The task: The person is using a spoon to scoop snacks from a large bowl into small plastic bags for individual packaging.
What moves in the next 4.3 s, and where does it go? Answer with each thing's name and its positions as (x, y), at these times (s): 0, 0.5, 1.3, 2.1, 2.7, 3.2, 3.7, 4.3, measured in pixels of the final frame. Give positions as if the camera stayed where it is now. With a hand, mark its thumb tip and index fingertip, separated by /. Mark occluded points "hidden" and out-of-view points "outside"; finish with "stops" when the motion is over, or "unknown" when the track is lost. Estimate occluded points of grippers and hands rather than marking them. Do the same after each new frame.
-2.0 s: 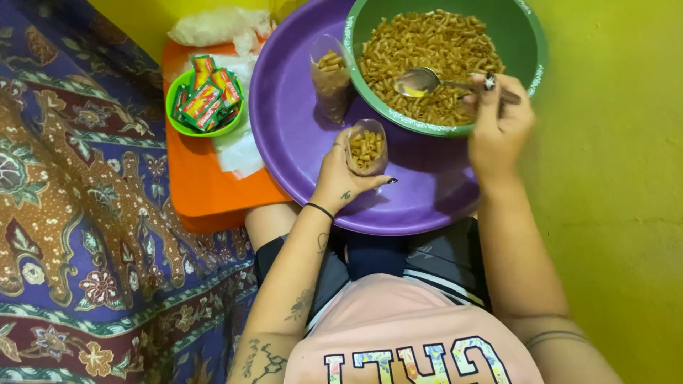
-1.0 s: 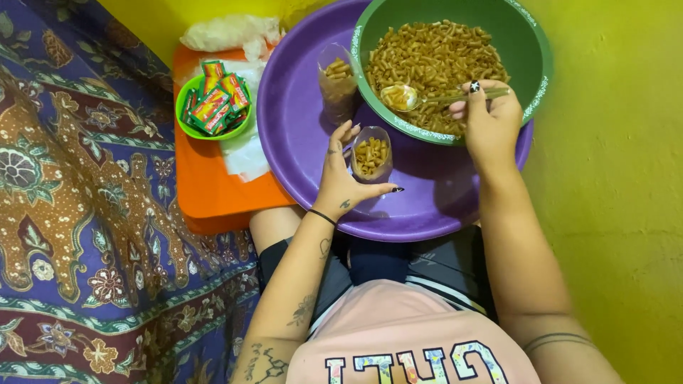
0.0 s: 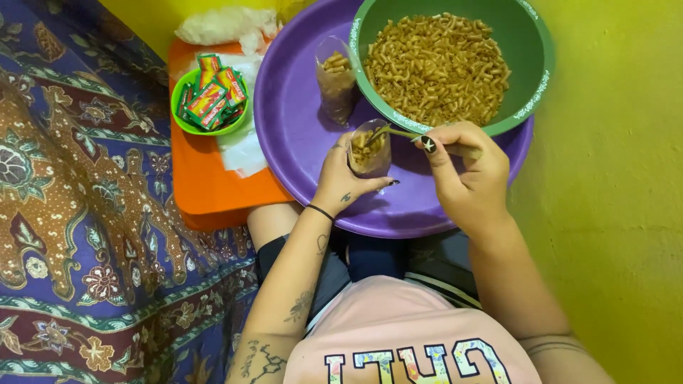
metal spoon: (399, 132) (392, 140) (452, 106) (456, 115) (455, 102) (428, 105) (430, 92) (378, 44)
left hand: (394, 184)/(367, 138) (390, 177)/(367, 143) (349, 141)/(334, 120) (368, 172)/(333, 121) (385, 179)/(375, 147) (384, 178)/(371, 146) (384, 179)/(370, 148) (384, 185)/(370, 148)
right hand: (424, 138)/(422, 146) (412, 141)/(411, 152) (467, 115)/(467, 111) (429, 158)/(446, 139) (472, 101)/(466, 107) (473, 95)/(457, 107) (490, 77)/(471, 90) (411, 39)/(403, 45)

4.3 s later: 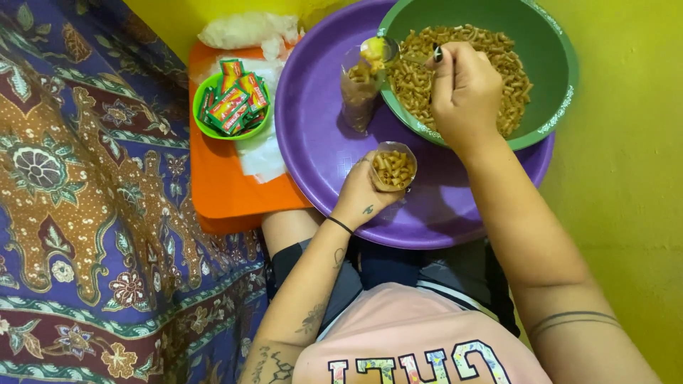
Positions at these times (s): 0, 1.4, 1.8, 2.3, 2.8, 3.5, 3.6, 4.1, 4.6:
metal spoon: (406, 57) (452, 108) stops
clear bag full of snacks: (393, 167) (322, 107) (321, 100) (327, 102) (325, 100) (321, 108) stops
left hand: (402, 196)/(390, 158) (342, 130)/(319, 104) (340, 126)/(315, 98) (347, 123)/(321, 99) (348, 124)/(311, 92) (295, 182)/(268, 164) (286, 170)/(258, 154) (282, 157)/(273, 150) (283, 71)/(261, 69)
right hand: (441, 55)/(433, 60) (337, 170)/(343, 133) (337, 169)/(342, 135) (339, 165)/(344, 135) (343, 163)/(347, 134) (377, 215)/(370, 203) (376, 215)/(369, 205) stops

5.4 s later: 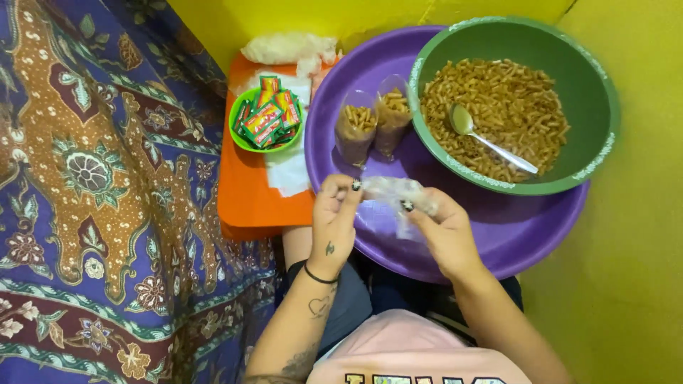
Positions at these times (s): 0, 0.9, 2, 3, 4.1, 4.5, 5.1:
small crinkled clear plastic bag: (395, 201) (425, 217) (407, 222) (409, 238) (416, 234) (407, 223) (413, 224)
left hand: (359, 186)/(358, 193) (394, 225)/(396, 221) (378, 227)/(390, 222) (399, 218)/(394, 212) (400, 220)/(396, 211) (388, 210)/(383, 203) (387, 213)/(382, 206)
right hand: (406, 214)/(408, 199) (453, 217)/(455, 217) (464, 211)/(462, 213) (447, 223)/(437, 208) (476, 202)/(459, 206) (448, 229)/(442, 229) (457, 211)/(455, 221)

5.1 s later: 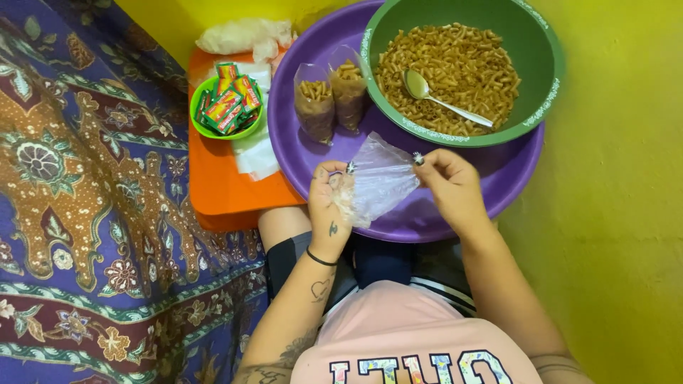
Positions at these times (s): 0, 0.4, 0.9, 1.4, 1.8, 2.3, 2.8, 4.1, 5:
small crinkled clear plastic bag: (375, 181) (395, 201) (381, 178) (376, 170) (392, 169) (387, 179) (393, 185) (384, 183) (380, 178)
left hand: (347, 173)/(342, 167) (380, 190)/(380, 181) (355, 172)/(346, 158) (377, 178)/(360, 166) (379, 191)/(369, 186) (365, 177)/(361, 178) (378, 207)/(370, 209) (367, 189)/(355, 188) (365, 181)/(374, 165)
right hand: (416, 163)/(416, 173) (409, 152)/(409, 164) (422, 158)/(423, 164) (384, 190)/(388, 182) (410, 182)/(411, 178) (391, 194)/(405, 167) (414, 189)/(422, 169) (410, 179)/(416, 167) (403, 182)/(390, 171)

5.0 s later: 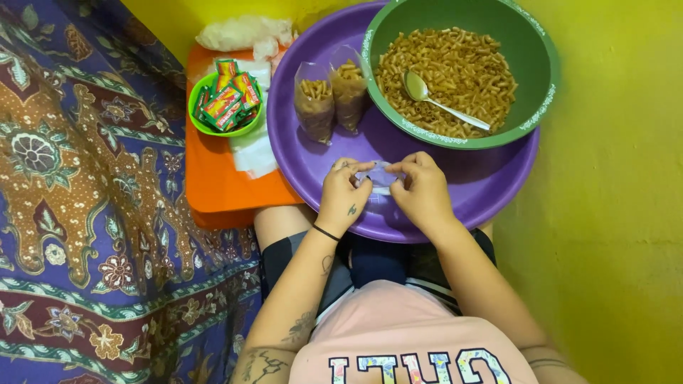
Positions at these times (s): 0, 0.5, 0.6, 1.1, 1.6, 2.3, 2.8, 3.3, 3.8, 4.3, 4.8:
metal spoon: (440, 105) (440, 105) (440, 105) (440, 105) (440, 108) (451, 88) (460, 99) (473, 106) (410, 176) (401, 180) (400, 185)
left hand: (364, 182)/(373, 166) (364, 185)/(380, 181) (366, 185)/(381, 178) (366, 183)/(381, 170) (366, 187)/(382, 172) (366, 186)/(381, 171) (368, 187)/(380, 171) (368, 186)/(381, 171) (369, 189)/(382, 174) (366, 187)/(380, 170) (370, 186)/(373, 174)
right hand: (402, 184)/(389, 172) (407, 185)/(391, 181) (406, 187)/(390, 180) (403, 182)/(392, 167) (473, 130)/(480, 123) (490, 94)/(487, 88) (484, 91)/(473, 94) (516, 89)/(499, 93) (424, 168)/(416, 168) (412, 186)/(409, 184) (415, 188)/(411, 192)

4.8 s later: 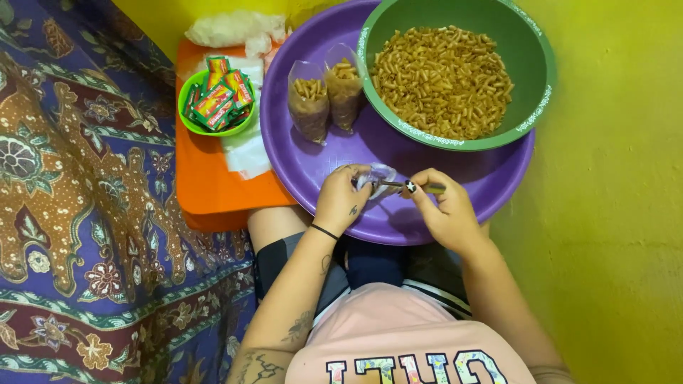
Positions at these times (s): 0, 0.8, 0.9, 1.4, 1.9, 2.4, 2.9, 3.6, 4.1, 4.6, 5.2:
metal spoon: (397, 185) (407, 183) (406, 182) (401, 189) (399, 191) (442, 151) (447, 104) (465, 105) (428, 162) (398, 175) (391, 183)
small crinkled clear plastic bag: (378, 182) (377, 191) (377, 191) (377, 197) (377, 197) (380, 181) (379, 182) stops
left hand: (366, 186)/(369, 173) (362, 190)/(375, 183) (367, 190)/(376, 183) (364, 185)/(372, 185) (371, 195)/(376, 187) (364, 182)/(378, 170) (364, 183)/(377, 168) (364, 183)/(376, 167) (364, 185)/(374, 169) stops
right hand: (412, 188)/(408, 192) (423, 182)/(418, 190) (419, 182)/(414, 190) (412, 188)/(408, 196) (414, 190)/(409, 199) (468, 147)/(468, 156) (468, 97)/(460, 101) (505, 91)/(501, 93) (467, 141)/(459, 146) (409, 176)/(407, 173) (410, 189)/(408, 196)

